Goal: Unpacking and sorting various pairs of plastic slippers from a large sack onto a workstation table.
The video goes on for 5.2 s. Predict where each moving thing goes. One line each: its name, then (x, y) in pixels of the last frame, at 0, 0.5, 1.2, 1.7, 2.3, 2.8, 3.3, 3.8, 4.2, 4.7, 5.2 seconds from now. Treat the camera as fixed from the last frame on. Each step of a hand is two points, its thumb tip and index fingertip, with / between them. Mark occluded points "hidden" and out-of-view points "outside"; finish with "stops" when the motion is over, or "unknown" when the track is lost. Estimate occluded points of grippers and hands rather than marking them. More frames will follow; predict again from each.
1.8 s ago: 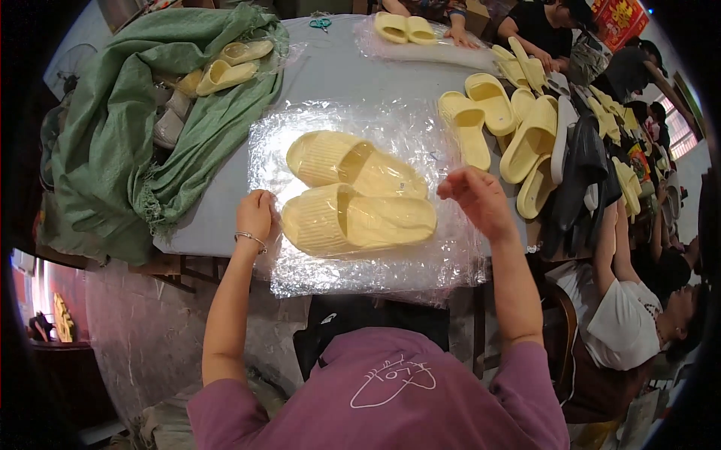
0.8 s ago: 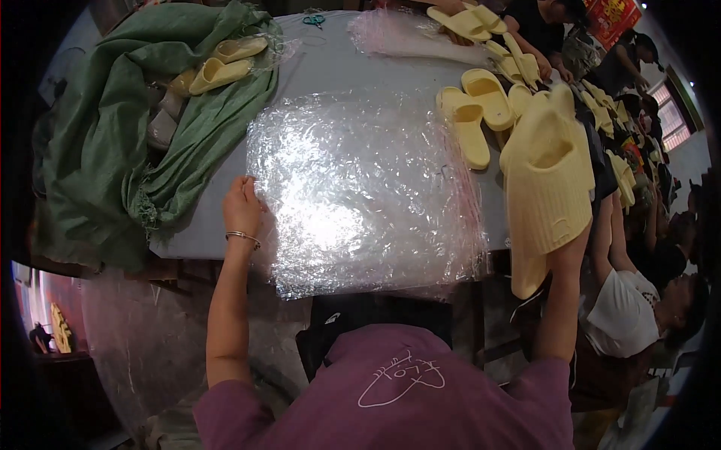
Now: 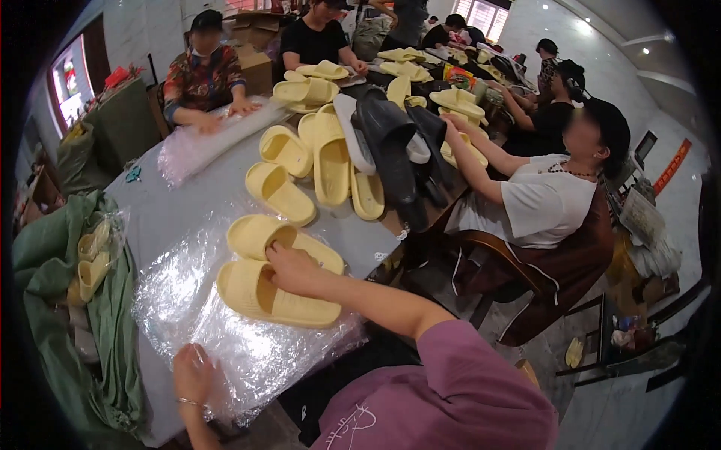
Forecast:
pair of yellow slippers: (278, 272) (246, 229) (267, 273) (248, 298) (251, 257) (270, 193) (261, 203) stops
left hand: (198, 358)/(179, 337) (144, 301)/(141, 300) (226, 374)/(194, 354) (237, 387)/(191, 361) (206, 307)/(186, 288) (210, 304)/(189, 287) (204, 308)/(184, 291) (213, 316)/(191, 297) (198, 306)/(188, 293) (168, 433)/(193, 449) unknown
right hand: (272, 274)/(271, 260) (269, 223)/(262, 205) (266, 265)/(268, 257) (246, 302)/(247, 291) (245, 255)/(251, 247) (269, 193)/(276, 185) (263, 254)/(257, 229) (273, 316)/(258, 302) (259, 313)/(246, 304) (216, 339)/(211, 331) outside

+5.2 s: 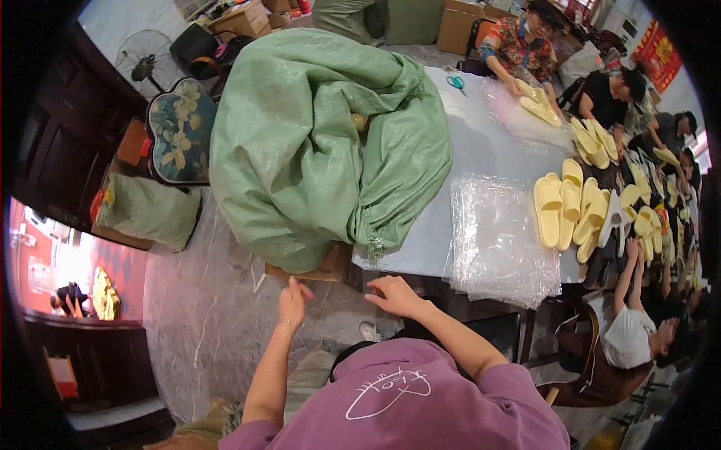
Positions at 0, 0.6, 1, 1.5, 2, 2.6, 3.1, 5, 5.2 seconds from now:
large green woven sack: (329, 146) (329, 146) (298, 150) (301, 156) (301, 160) (296, 155) (310, 142) (294, 153) (299, 167)
bagged black slippers: hidden hidden (283, 130) (283, 130) (256, 151) (278, 118) (469, 77) (445, 116) (445, 116)
bagged light grey slippers: hidden hidden (325, 141) (325, 141) (325, 141) (325, 141) (325, 141) (310, 133) (344, 143)
left hand: (296, 279)/(310, 299) (350, 182)/(352, 182) (222, 94)/(214, 70) (217, 131)/(220, 128) (209, 180)/(205, 176) (226, 163)/(226, 151) (240, 164)/(242, 157) (261, 92)/(259, 87) (324, 124)/(341, 137)
right hand: (371, 296)/(373, 285) (291, 225)/(288, 215) (267, 211)/(274, 194) (307, 149)/(326, 148) (248, 185)/(276, 172) (273, 144)/(290, 130) (481, 112)/(489, 96) (342, 143)/(330, 126) (376, 156)/(365, 141)

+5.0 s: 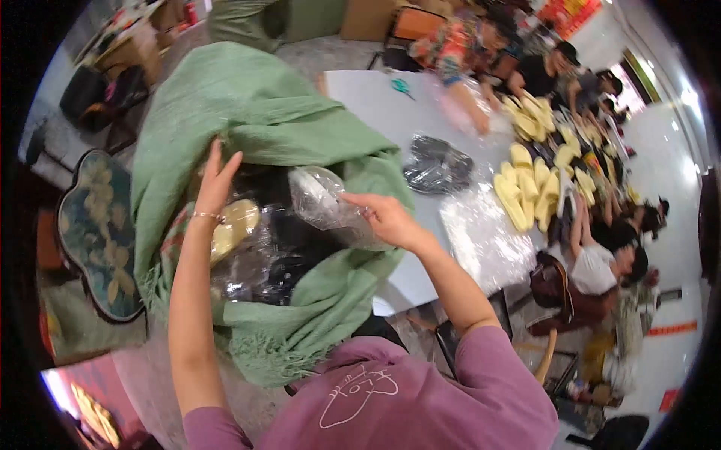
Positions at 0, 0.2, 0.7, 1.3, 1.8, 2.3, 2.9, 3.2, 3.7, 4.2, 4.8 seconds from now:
large green woven sack: (268, 208) (275, 222) stops
bagged light grey slippers: (332, 205) (385, 215) (475, 180) (419, 193) stops
bagged black slippers: hidden hidden hidden (305, 230) (309, 224) (319, 229) (460, 162) (449, 196) stops
bagged black slippers: (295, 247) (295, 247) (295, 247) (295, 247) (295, 247) (291, 295) (311, 281) (339, 184) (453, 144) (430, 134) (430, 134)
bagged light grey slippers: hidden hidden hidden (280, 259) (280, 259) (280, 259) (280, 259) (280, 259) (280, 259) (280, 259) (285, 280)
left hand: (239, 154)/(223, 140) (345, 189)/(353, 194) (437, 181)/(438, 185) (321, 343)/(307, 329) (277, 322)/(255, 299) (324, 308)/(300, 289) (285, 290)/(266, 279) (228, 232)/(227, 220) (405, 126)/(406, 131) (382, 200)/(376, 190) (304, 321)/(296, 312)
right hand: (375, 211)/(354, 191) (433, 228)/(417, 211) (474, 223)/(467, 194) (311, 251)/(310, 213) (315, 251)/(306, 218) (332, 244)/(306, 235) (505, 206)/(494, 196) (440, 224)/(423, 227) (453, 283)/(447, 284) (445, 272)/(444, 271) (284, 265)/(277, 236)

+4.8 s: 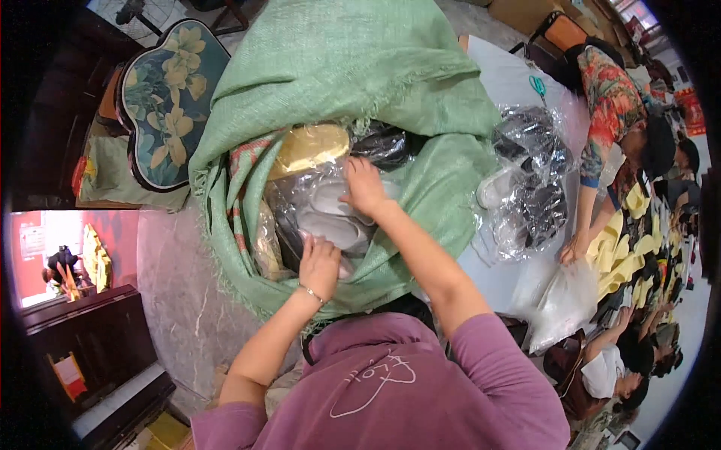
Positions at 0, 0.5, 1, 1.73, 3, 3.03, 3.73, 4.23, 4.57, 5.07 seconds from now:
large green woven sack: (338, 157) (338, 157) (338, 157) (338, 157) (338, 157) (338, 157) (338, 157) (332, 139) (346, 108) (372, 96)
stack of clear plastic bags: (560, 298) (560, 298) (560, 298) (545, 311) (627, 262) (629, 257) (621, 152) stops
bagged light grey slippers: (338, 214) (327, 205) (434, 234) (535, 196) (545, 193) stops
left hand: (337, 265)/(333, 252) (314, 261)/(311, 234) (381, 230)/(396, 204) (516, 214)/(503, 223) (614, 245)/(615, 254) (615, 247)/(614, 255) (450, 219)/(448, 214) (280, 33)/(269, 10) (311, 25)/outside (286, 9)/(265, 6)
right hand: (344, 199)/(350, 167) (360, 235)/(358, 226) (506, 286)/(518, 258) (539, 326)/(535, 344) (584, 325)/(576, 305) (583, 327)/(575, 308) (530, 273)/(527, 271) (360, 149)/(373, 141) outside/(446, 11) (373, 33)/(385, 22)

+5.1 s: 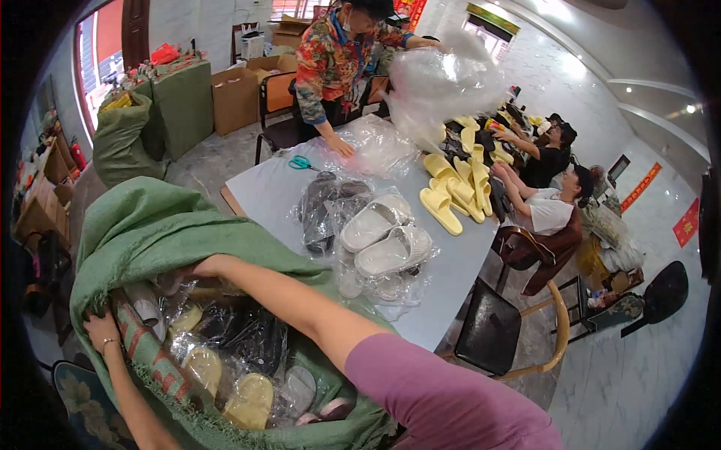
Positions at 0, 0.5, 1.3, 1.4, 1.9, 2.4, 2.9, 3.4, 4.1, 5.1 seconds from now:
large green woven sack: (220, 315) (234, 312) (249, 350) (249, 350) (249, 350) (249, 350) (249, 350) (249, 350) (251, 362) (260, 358)
bagged light grey slippers: (152, 298) (185, 313) (272, 378) (309, 412) (319, 412) (377, 372) (451, 290) (423, 284) (454, 306) (454, 306)
bagged black slippers: (242, 332) (242, 332) (242, 332) (242, 332) (242, 332) (242, 332) (242, 332) (242, 332) (242, 332) (393, 277)
left hand: (103, 305)/(87, 311) (114, 323)/(112, 322) (197, 367)/(176, 349) (249, 392)/(226, 377) (239, 358)/(208, 339) (274, 351)/(254, 341) (401, 321)/(387, 318) (392, 323)/(382, 322) (146, 320)/(132, 325) (437, 322)/(428, 320)
right hand: (177, 279)/(173, 257) (191, 271)/(189, 265) (316, 370)/(309, 366) (319, 370)/(311, 363) (353, 380)/(346, 367) (380, 393)/(369, 360) (463, 304)/(454, 286) (431, 285)/(435, 265) (370, 313)/(367, 296) (434, 244)/(424, 240)

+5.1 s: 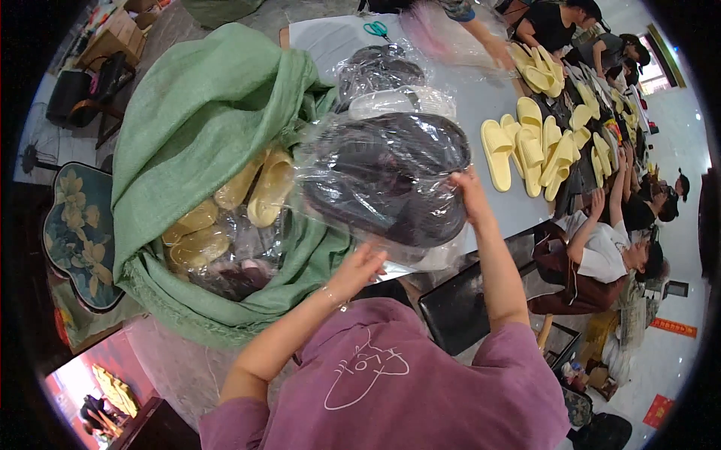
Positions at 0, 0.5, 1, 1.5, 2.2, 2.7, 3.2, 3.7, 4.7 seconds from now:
large green woven sack: (225, 186) (225, 186) (225, 186) (225, 186) (225, 186) (216, 188) (184, 216) (202, 203) (202, 203)
bagged black slippers: (385, 180) (405, 175) (405, 190) stops
bagged yellow slippers: (259, 182) (259, 182) (259, 182) (229, 195) (428, 111) (417, 108) stops
bagged yellow slippers: (195, 234) (195, 234) (195, 234) (195, 234) (195, 234) (195, 234) (173, 239) (187, 241) (168, 256)
bagged black slippers: hidden hidden hidden hidden (244, 175) (244, 175) (244, 175) (244, 175) (258, 204)
left hand: (379, 256)/(379, 247) (399, 219)/(405, 181) (183, 167)/(181, 160) (193, 200)/(181, 182) (293, 153)/(286, 141) (117, 140)/(112, 142) (122, 277)/(115, 245) (172, 272)/(171, 261) (167, 288)/(175, 278)
right hand: (449, 175)/(445, 164) (447, 199)/(473, 181) (336, 243)/(339, 230) (247, 226)/(241, 218) (398, 130)/(397, 126) (351, 165)/(354, 155) (203, 231)/(215, 196) (210, 234)/(214, 222) (259, 225)/(268, 227)

